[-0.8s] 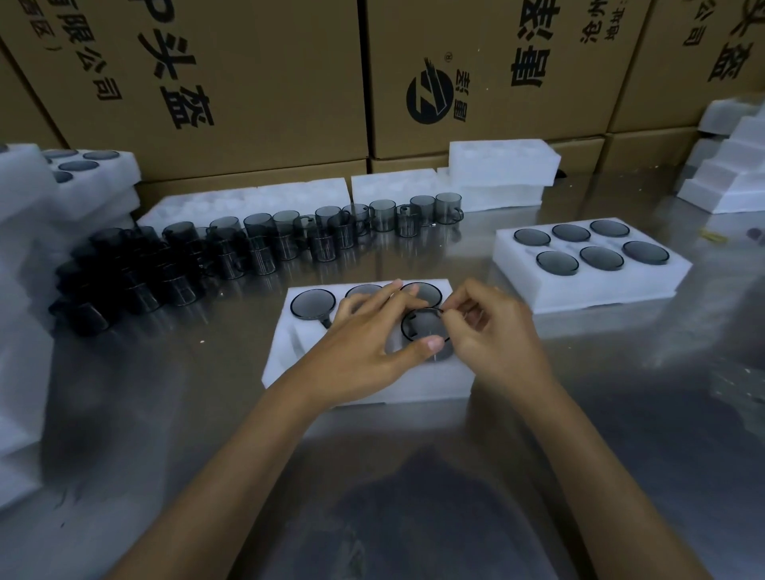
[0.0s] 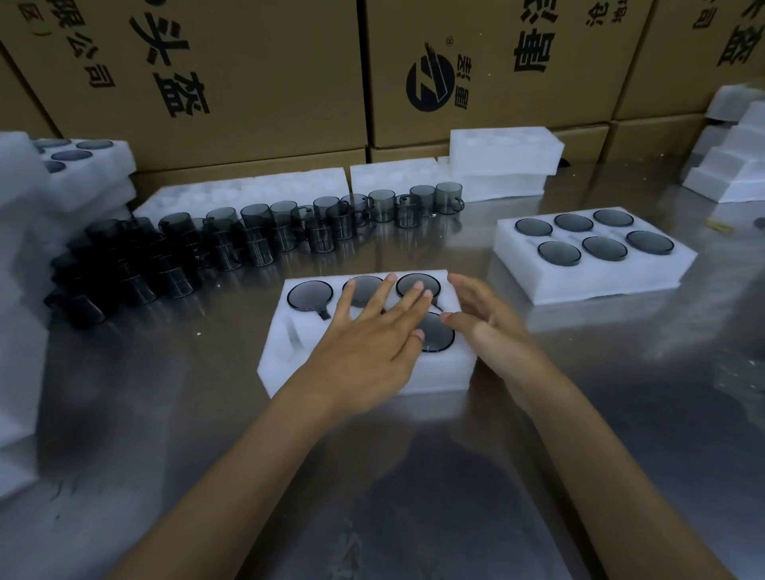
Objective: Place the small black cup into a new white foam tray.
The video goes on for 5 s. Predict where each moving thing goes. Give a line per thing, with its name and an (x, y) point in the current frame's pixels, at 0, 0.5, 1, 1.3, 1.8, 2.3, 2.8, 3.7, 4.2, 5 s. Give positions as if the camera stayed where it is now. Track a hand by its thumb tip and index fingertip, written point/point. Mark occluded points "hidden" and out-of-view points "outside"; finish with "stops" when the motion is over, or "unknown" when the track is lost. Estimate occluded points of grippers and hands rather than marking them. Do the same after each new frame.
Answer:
small black glass cup: hidden hidden (323, 237) (323, 225) (340, 310) (352, 325) (358, 338) stops
small black glass cup: (176, 279) (176, 279) (176, 279) (176, 279) (176, 279) (176, 279) (176, 279) (176, 279) (183, 290) (297, 306)
left hand: (417, 328)/(428, 286) (365, 247)/(376, 228) (325, 245)/(322, 239) (329, 238)/(324, 232) (367, 338)/(344, 279) (384, 354)/(356, 298) (344, 337)/(350, 320) (207, 299)/(172, 265) (196, 297)/(183, 293) (341, 322)/(306, 274)
right hand: (439, 314)/(440, 275) (490, 279)/(478, 305) (473, 279)/(467, 298) (474, 278)/(466, 293) (374, 290)/(354, 270) (388, 305)/(359, 292) (383, 323)/(364, 315) (476, 298)/(460, 293) (473, 298)/(456, 294) (313, 314)/(318, 288)

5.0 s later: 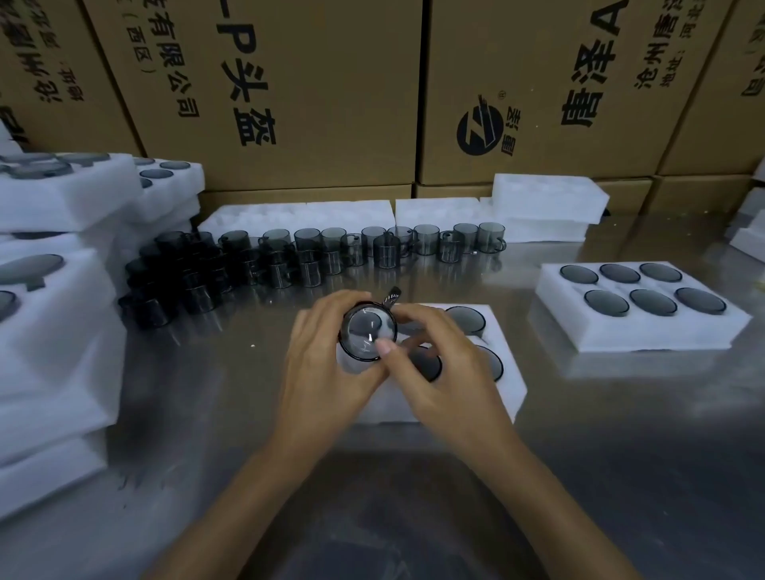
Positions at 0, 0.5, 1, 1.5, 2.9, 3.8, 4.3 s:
white foam tray: (418, 368) (418, 368) (418, 368) (418, 368) (420, 366) (616, 257) (647, 278)
small black glass cup: (485, 364) (485, 364) (485, 364) (485, 364) (485, 364) (701, 247) (714, 265)
small black glass cup: (422, 364) (422, 364) hidden hidden hidden (634, 260) (670, 270)
small black glass cup: (367, 331) (383, 349) (355, 351) (355, 359) (354, 364) (562, 269) (615, 273)
left hand: (404, 350)/(376, 303) (388, 387)/(378, 327) (368, 390)/(348, 348) (348, 351)/(352, 322) (337, 363)/(352, 378) (575, 277)/(538, 232) (640, 268)/(559, 257)
right hand: (382, 341)/(386, 317) (407, 341)/(388, 307) (378, 351)/(361, 319) (378, 355)/(358, 326) (380, 360)/(376, 351) (732, 245)/(724, 234) (742, 264)/(733, 266)

